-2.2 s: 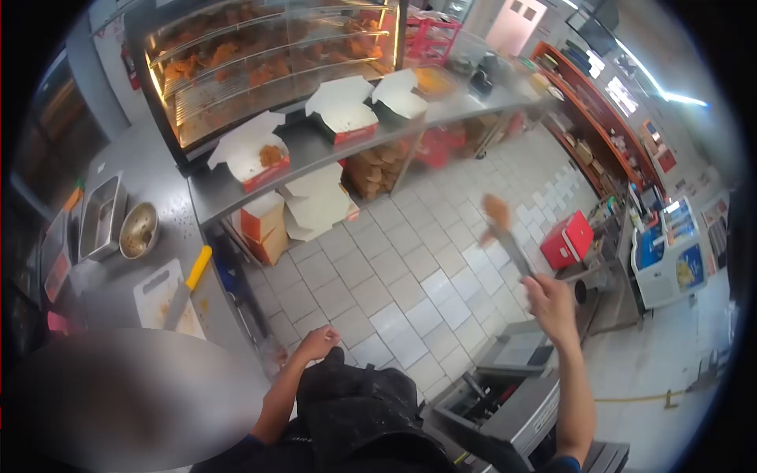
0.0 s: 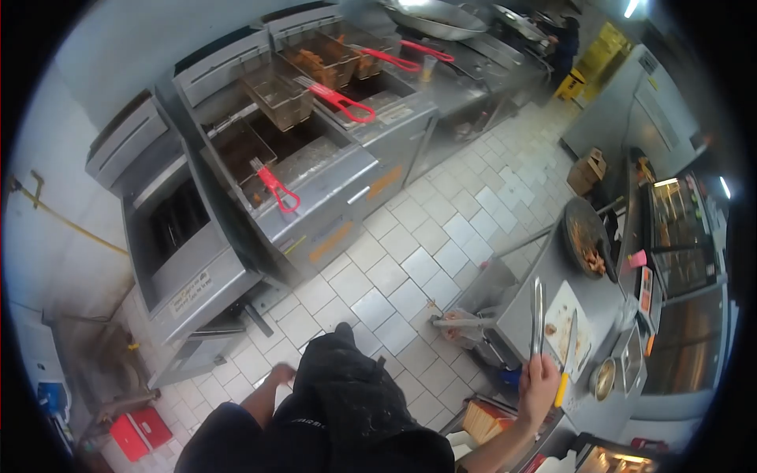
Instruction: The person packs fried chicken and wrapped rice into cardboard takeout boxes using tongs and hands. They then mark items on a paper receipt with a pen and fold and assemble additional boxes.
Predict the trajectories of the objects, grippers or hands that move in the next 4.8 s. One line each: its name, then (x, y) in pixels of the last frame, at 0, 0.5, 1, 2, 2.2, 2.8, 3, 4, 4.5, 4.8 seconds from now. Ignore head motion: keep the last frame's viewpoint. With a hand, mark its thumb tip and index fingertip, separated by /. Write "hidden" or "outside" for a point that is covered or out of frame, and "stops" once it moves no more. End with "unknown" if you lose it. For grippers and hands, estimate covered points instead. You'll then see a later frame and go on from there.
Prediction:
metal tongs: (537, 322) (442, 28) outside outside outside outside outside (559, 378) (574, 357) (574, 343)
left hand: (294, 383)/(293, 380) (293, 348)/(295, 349) (392, 295)/(392, 295) (432, 271)/(435, 273) (420, 288)/(421, 288) (464, 382)/(461, 383) (476, 415)/(476, 416) (592, 359)/(590, 352) (606, 366)/(606, 364) (608, 402)/(608, 402)
right hand: (535, 355)/(528, 360) (433, 25)/(439, 24) (315, 38)/(315, 36) outside outside outside outside (570, 395)/(571, 397) (579, 377)/(587, 376) (584, 434)/(588, 440)

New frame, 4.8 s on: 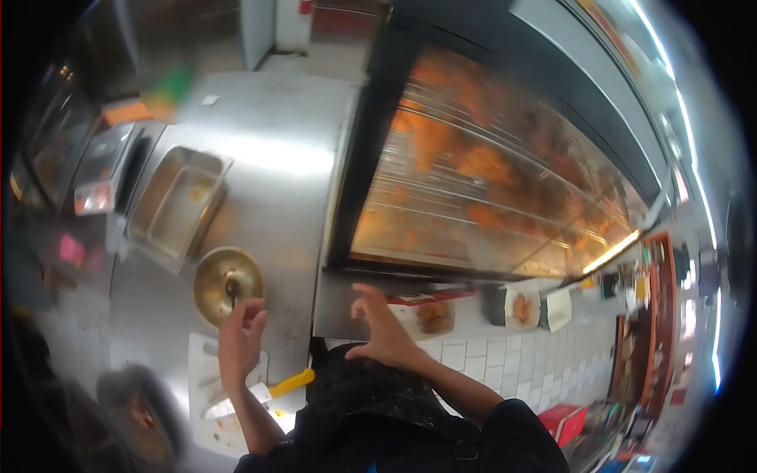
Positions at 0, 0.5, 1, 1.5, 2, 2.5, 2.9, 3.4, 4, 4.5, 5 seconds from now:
white wrapped rice ball: hidden hidden hidden hidden hidden hidden hidden hidden (381, 398) (492, 384) (508, 307)
white wrapped rice ball: hidden hidden hidden hidden hidden hidden hidden hidden hidden (477, 412) (499, 342)
left hand: (264, 313)/(262, 303) (355, 381)/(351, 375) (328, 470)/(322, 467) (291, 458)/(286, 454) (289, 462)/(285, 463) (294, 455)/(293, 458) (291, 456)/(293, 456) (290, 459)/(286, 458) (360, 427)/(346, 419) (475, 382)/(477, 379) (503, 319)/(495, 312)
right hand: (348, 343)/(351, 305) (414, 390)/(411, 374) (383, 422)/(376, 413) (288, 345)/(286, 341) (246, 285)/(244, 276) (275, 279)/(274, 268) (272, 277)/(271, 264) (264, 312)/(268, 295) (383, 415)/(377, 391) (498, 381)/(499, 366) (504, 309)/(513, 295)

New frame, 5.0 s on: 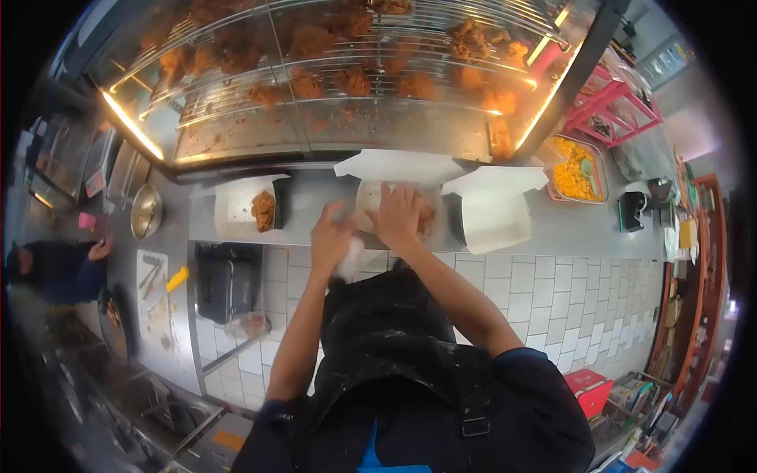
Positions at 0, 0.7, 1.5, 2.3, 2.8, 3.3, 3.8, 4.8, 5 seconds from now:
metal tongs: (149, 279) (149, 279) (149, 279) (149, 279) (149, 279) (149, 279) (152, 270) outside outside
white wrapped rice ball: (349, 257) (347, 239) (491, 227) (479, 219) (483, 218) hidden hidden hidden hidden
left hand: (348, 222)/(344, 214) (353, 212)/(347, 202) (465, 240)/(465, 222) (471, 247)/(462, 245) (482, 255)/(456, 251) (286, 375)/(287, 373) (341, 451)/(343, 448) (294, 436)/(296, 434) (272, 428)/(274, 431)
right hand: (371, 213)/(385, 192) (392, 217)/(395, 194) (489, 232)/(506, 210) (472, 229)/(487, 205) (481, 228)/(495, 203) (266, 309)/(256, 286) (163, 257)/(157, 252) outside outside

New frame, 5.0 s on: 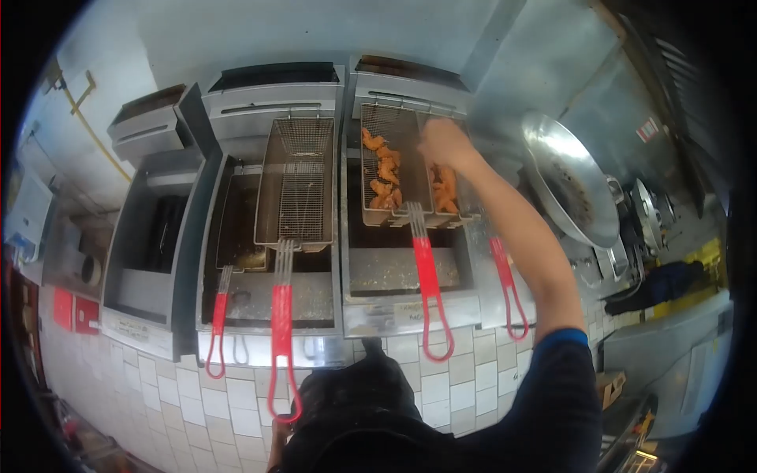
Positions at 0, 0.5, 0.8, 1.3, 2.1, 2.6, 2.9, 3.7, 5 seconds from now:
metal tongs: (439, 204) (415, 183) (402, 172) (387, 159) (387, 163) (439, 106) (379, 48) hidden hidden
fried chicken wing: hidden hidden hidden hidden (382, 177) (406, 89) (318, 22) hidden hidden
left hand: (295, 421)/(294, 415) (341, 437)/(341, 438) (350, 441)/(349, 444) (350, 431)/(348, 434) (357, 432)/(357, 434) (359, 430)/(360, 431) (364, 436)/(364, 437) outside unknown
right hand: (422, 149)/(429, 140) (409, 144)/(405, 134) (426, 134)/(425, 123) (400, 168)/(413, 162) (401, 161)/(419, 160) (452, 110)/(465, 129) (410, 63)/(422, 99) unknown

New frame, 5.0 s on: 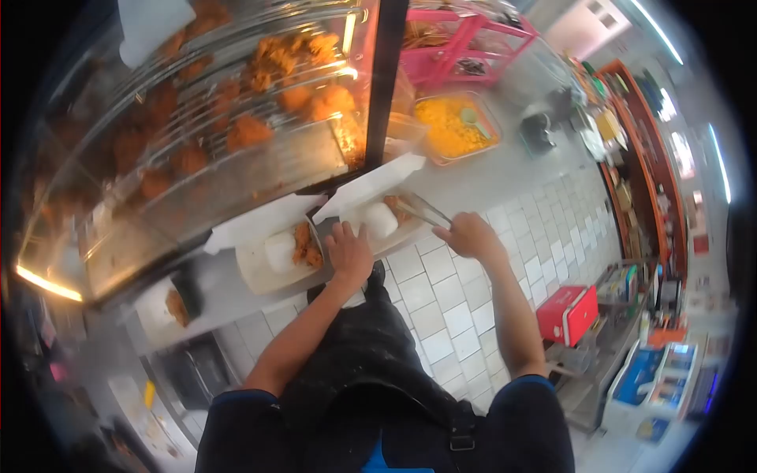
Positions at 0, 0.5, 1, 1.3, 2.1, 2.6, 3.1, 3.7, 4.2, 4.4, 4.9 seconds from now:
metal tongs: (423, 212) (297, 324) (164, 444) (140, 428) (130, 443) (122, 441) (129, 427) (58, 347) (38, 351) (37, 343) (30, 307)
sliding glass door of the food warmer: (101, 201) (101, 201) (101, 201) (101, 201) (101, 201) (101, 201) (101, 201) (73, 196) (82, 205) stops
left hand: (362, 243)/(358, 234) (331, 299)/(337, 285) (188, 431)/(178, 434) (146, 427)/(153, 434) (157, 344)/(152, 342) (135, 424)/(136, 426) (149, 428)/(151, 433) (98, 351)/(99, 346) (82, 320)/(87, 311) (82, 318)/(86, 304) (88, 341)/(92, 331)
right hand: (437, 232)/(456, 234) (355, 309)/(342, 299) (239, 388)/(235, 375) (226, 373)/(229, 360) (216, 309)/(204, 298) (154, 342)/(151, 332) (55, 290)/(48, 291) (60, 258)/(52, 255) (82, 341)/(76, 314) (76, 327)/(84, 311) (61, 267)/(65, 276)

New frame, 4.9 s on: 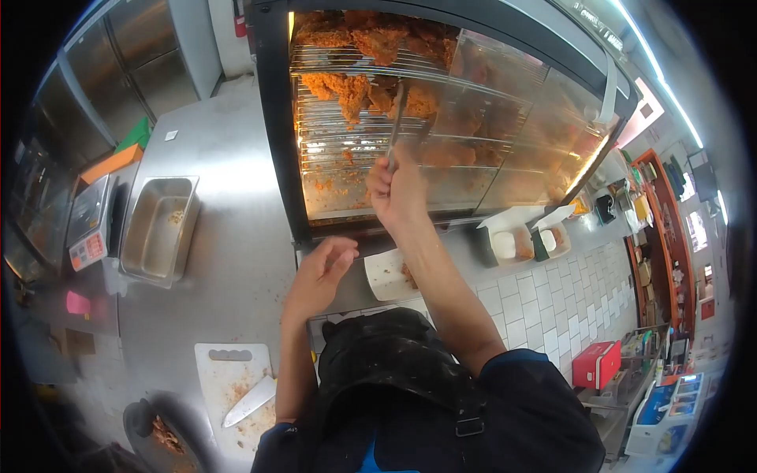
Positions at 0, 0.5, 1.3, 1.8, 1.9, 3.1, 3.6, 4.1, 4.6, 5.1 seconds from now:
metal tongs: (396, 124) (404, 113) (323, 112) (400, 103) (423, 104) (443, 262) (583, 247) (583, 231) (595, 236) hidden
large fried chicken piece: (416, 102) (410, 101) (416, 97) (422, 101) (418, 95) (401, 255) (567, 235) (545, 239) stops
left hand: (351, 253)/(353, 246) (339, 272)/(341, 263) (343, 278)/(343, 270) (334, 283)/(335, 277) (333, 283)/(334, 277) (357, 314)/(356, 310) (459, 301)/(454, 298) (543, 275)/(534, 270) (542, 278)/(533, 273) (329, 390)/(314, 387)
right hand: (395, 144)/(387, 156) (412, 121)/(392, 128) (359, 109)/(352, 129) (413, 117)/(403, 129) (426, 112)/(413, 119) (475, 290)/(463, 260) (594, 270)/(591, 253) (567, 237)/(565, 234) (588, 251)/(584, 242) (491, 312)/(477, 290)

